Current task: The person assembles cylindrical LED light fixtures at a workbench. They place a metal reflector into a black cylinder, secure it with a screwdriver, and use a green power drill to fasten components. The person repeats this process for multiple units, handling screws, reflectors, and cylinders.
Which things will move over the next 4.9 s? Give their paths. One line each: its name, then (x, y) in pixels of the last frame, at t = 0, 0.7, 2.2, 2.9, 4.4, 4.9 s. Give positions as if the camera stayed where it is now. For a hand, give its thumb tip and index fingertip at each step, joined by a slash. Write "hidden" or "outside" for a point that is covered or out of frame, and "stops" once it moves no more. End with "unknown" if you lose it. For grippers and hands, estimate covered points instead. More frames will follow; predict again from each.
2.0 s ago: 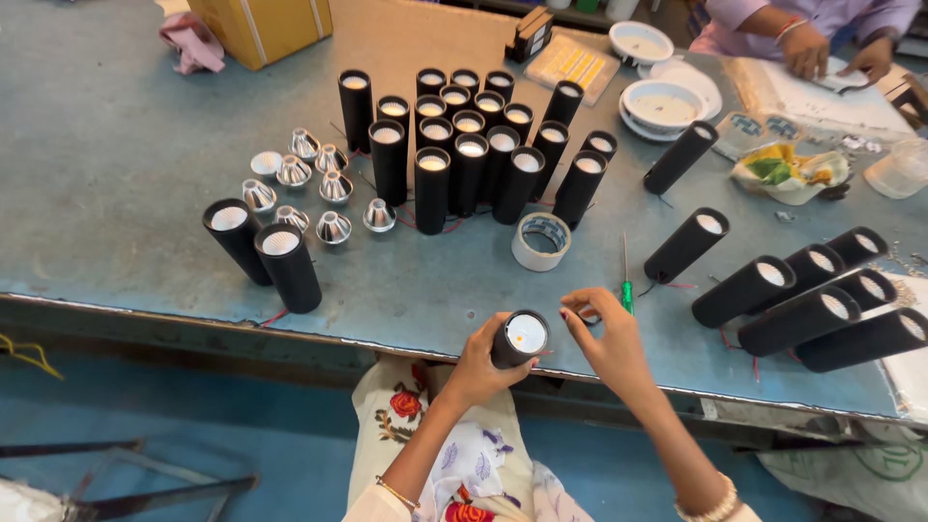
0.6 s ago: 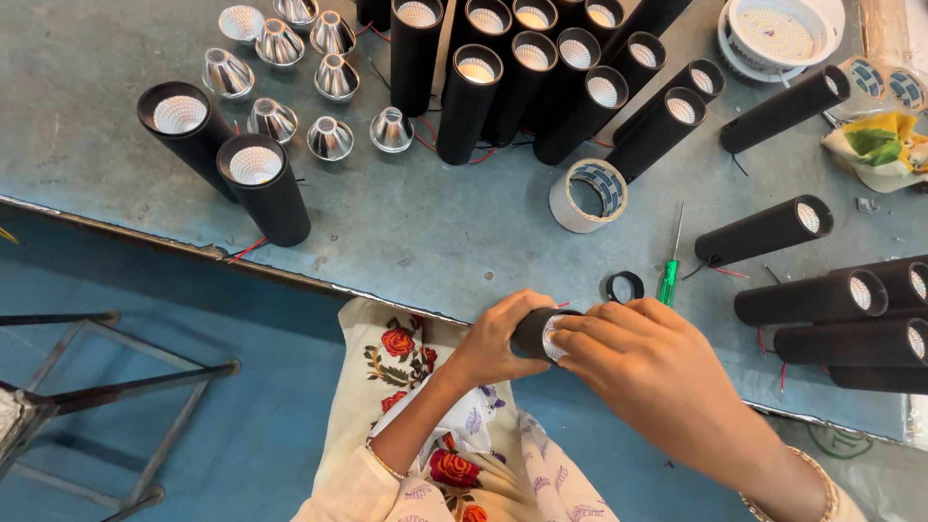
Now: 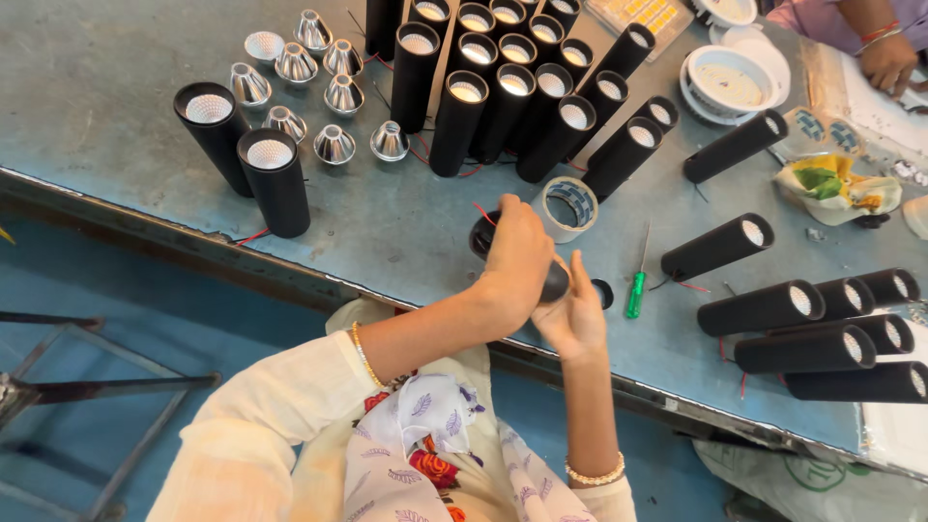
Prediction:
black cylindrical LED housing: (519, 258) (493, 262) (476, 233) (475, 228) (447, 246) (597, 287)
small metal reflector: (582, 264) (607, 220) (625, 225) stops
left hand: (493, 278)/(507, 259) (506, 294)/(504, 249) (497, 259)/(488, 227) (500, 256)/(492, 227) (504, 282)/(500, 261) (561, 318)/(558, 291)
right hand: (581, 257)/(542, 249) (596, 226)/(611, 200) (504, 250)/(506, 240) (518, 257)/(518, 246) (689, 337)/(691, 335) (695, 347)/(695, 347)

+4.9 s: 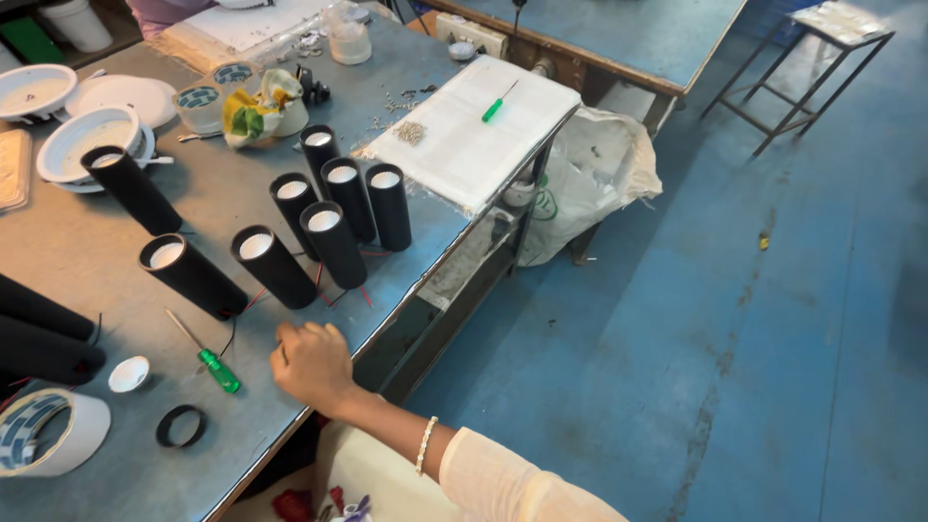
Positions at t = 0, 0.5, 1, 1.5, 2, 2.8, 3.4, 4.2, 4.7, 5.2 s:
black cylindrical LED housing: (89, 475) (229, 322) (353, 186) outside (492, 49) (484, 94) (479, 86) (486, 76) (487, 65) (487, 67)
left hand: (173, 478)/(137, 472) (262, 370)/(228, 354) (400, 200)/(378, 159) outside (515, 57)/(494, 39) (510, 96)/(473, 90) (505, 82)/(465, 85) (507, 77)/(472, 71) (507, 70)/(477, 59) (507, 72)/(476, 62)
right hand: (279, 347)/(284, 344) (303, 313)/(306, 309) (452, 345)/(454, 346) (675, 282)/(681, 295) (638, 112)/(636, 122) outside outside outside outside outside

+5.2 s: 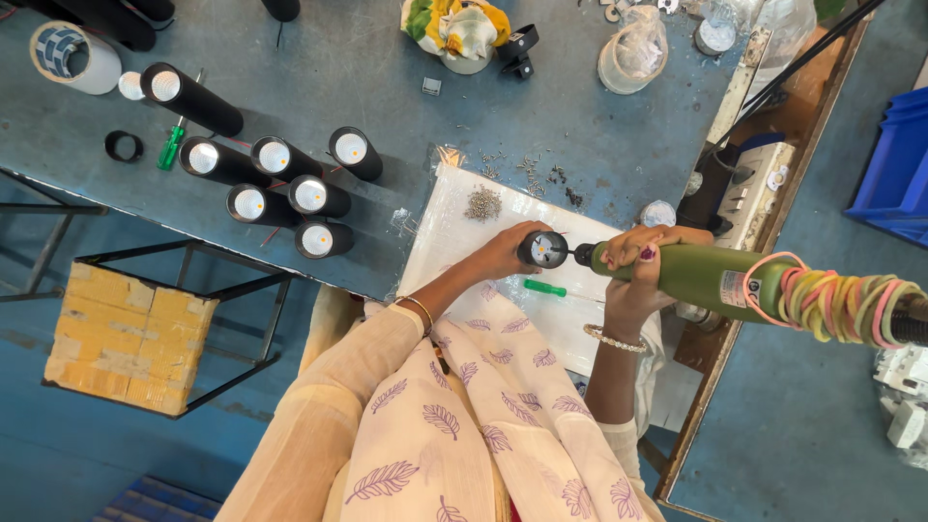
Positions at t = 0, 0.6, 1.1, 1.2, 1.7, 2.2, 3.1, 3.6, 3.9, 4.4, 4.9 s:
green power drill: (725, 280) (718, 286) (700, 287) (693, 286) (693, 287) (687, 288) (711, 299) (846, 351) (881, 367) (830, 390) (830, 390)
green-handled screwdriver: (555, 290) (555, 290) (555, 290) (555, 290) (555, 290) (555, 290) (555, 290) (555, 290) (555, 290) (555, 290) (602, 297)
right hand: (643, 244)/(665, 241) (639, 246)/(661, 244) (618, 246)/(637, 243) (611, 245)/(633, 243) (608, 247)/(631, 244) (606, 249)/(628, 246) (625, 251)/(641, 246) (752, 304)/(754, 285) (758, 308)/(766, 293) (570, 325)/(575, 300) (586, 292)/(597, 286)

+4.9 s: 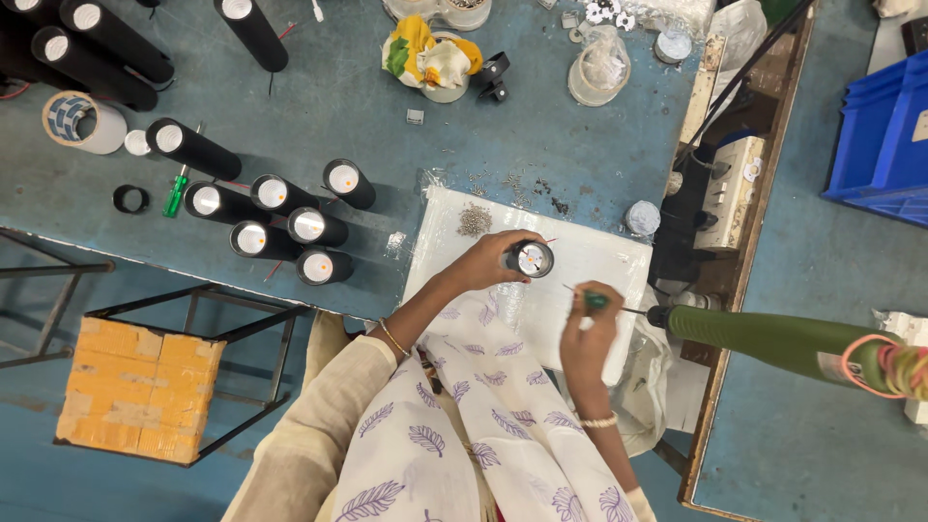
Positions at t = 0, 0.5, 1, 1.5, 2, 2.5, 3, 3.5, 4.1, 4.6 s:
green power drill: (783, 345) (783, 345) (783, 345) (783, 345) (783, 345) (783, 345) (783, 345) (737, 393) (706, 405) (630, 332)
green-handled screwdriver: (592, 299) (585, 271) (577, 271) (580, 264) (584, 263) (633, 306) (541, 296) stops
right hand: (576, 296)/(586, 289) (578, 264)/(595, 267) (568, 262)/(583, 263) (573, 256)/(587, 260) (579, 252)/(591, 259) (620, 288)/(627, 290) (561, 289)/(573, 292) (797, 363)/(715, 324) (768, 360)/(691, 287) (678, 304)/(651, 235)

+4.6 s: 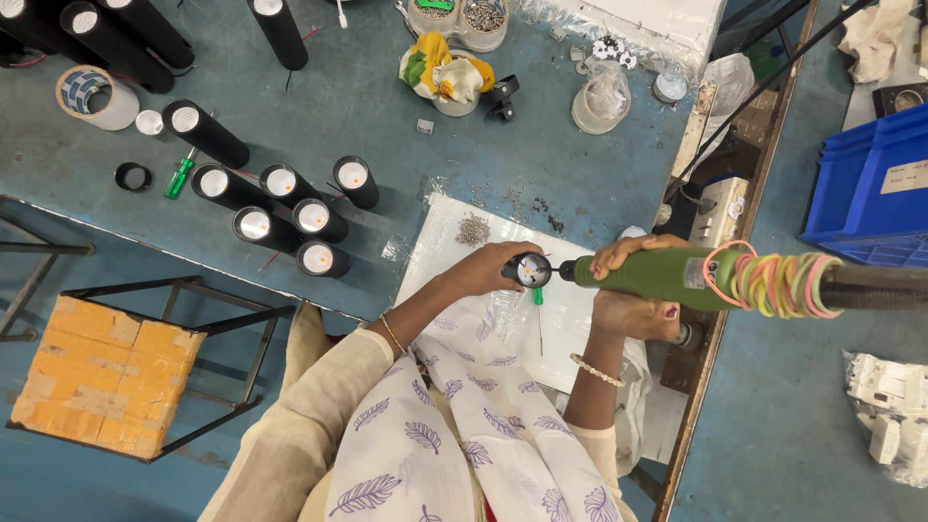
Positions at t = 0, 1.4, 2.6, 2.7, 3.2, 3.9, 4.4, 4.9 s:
green power drill: (674, 277) (670, 272) (672, 260) (670, 259) (664, 262) (672, 265) (681, 263) (688, 262)
right hand: (678, 308)/(653, 245) (666, 310)/(645, 252) (661, 307)/(644, 248) (662, 307)/(644, 248) (656, 306)/(637, 250) (660, 313)/(640, 255) (663, 321)/(646, 261) (659, 321)/(634, 262)

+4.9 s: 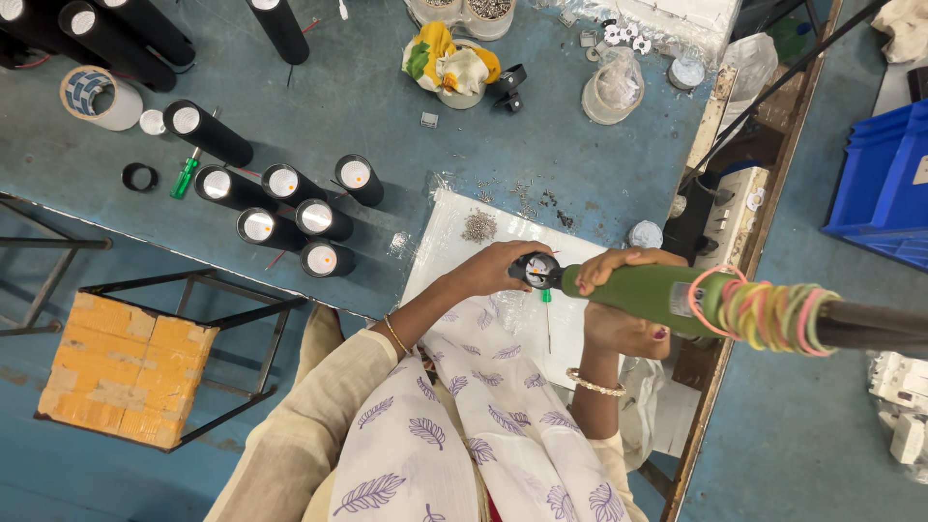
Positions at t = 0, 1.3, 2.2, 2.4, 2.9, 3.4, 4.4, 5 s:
black cylindrical LED housing: (535, 270) (534, 269) (534, 268) (534, 269) (537, 270) (539, 273) (303, 455) outside
green power drill: (667, 294) (656, 288) (637, 293) (631, 291) (648, 281) (697, 288) (689, 356) hidden
left hand: (531, 296)/(553, 254) (531, 295)/(553, 253) (534, 295)/(555, 252) (534, 295)/(554, 254) (535, 295)/(555, 255) (536, 299)/(556, 259) (332, 472)/(280, 428) (12, 468)/outside
right hand: (664, 324)/(640, 261) (652, 317)/(629, 255) (604, 285)/(613, 255) (577, 258)/(605, 256) (591, 251)/(617, 249) (634, 261)/(667, 254) (642, 393)/(633, 360) (79, 514)/(55, 477)

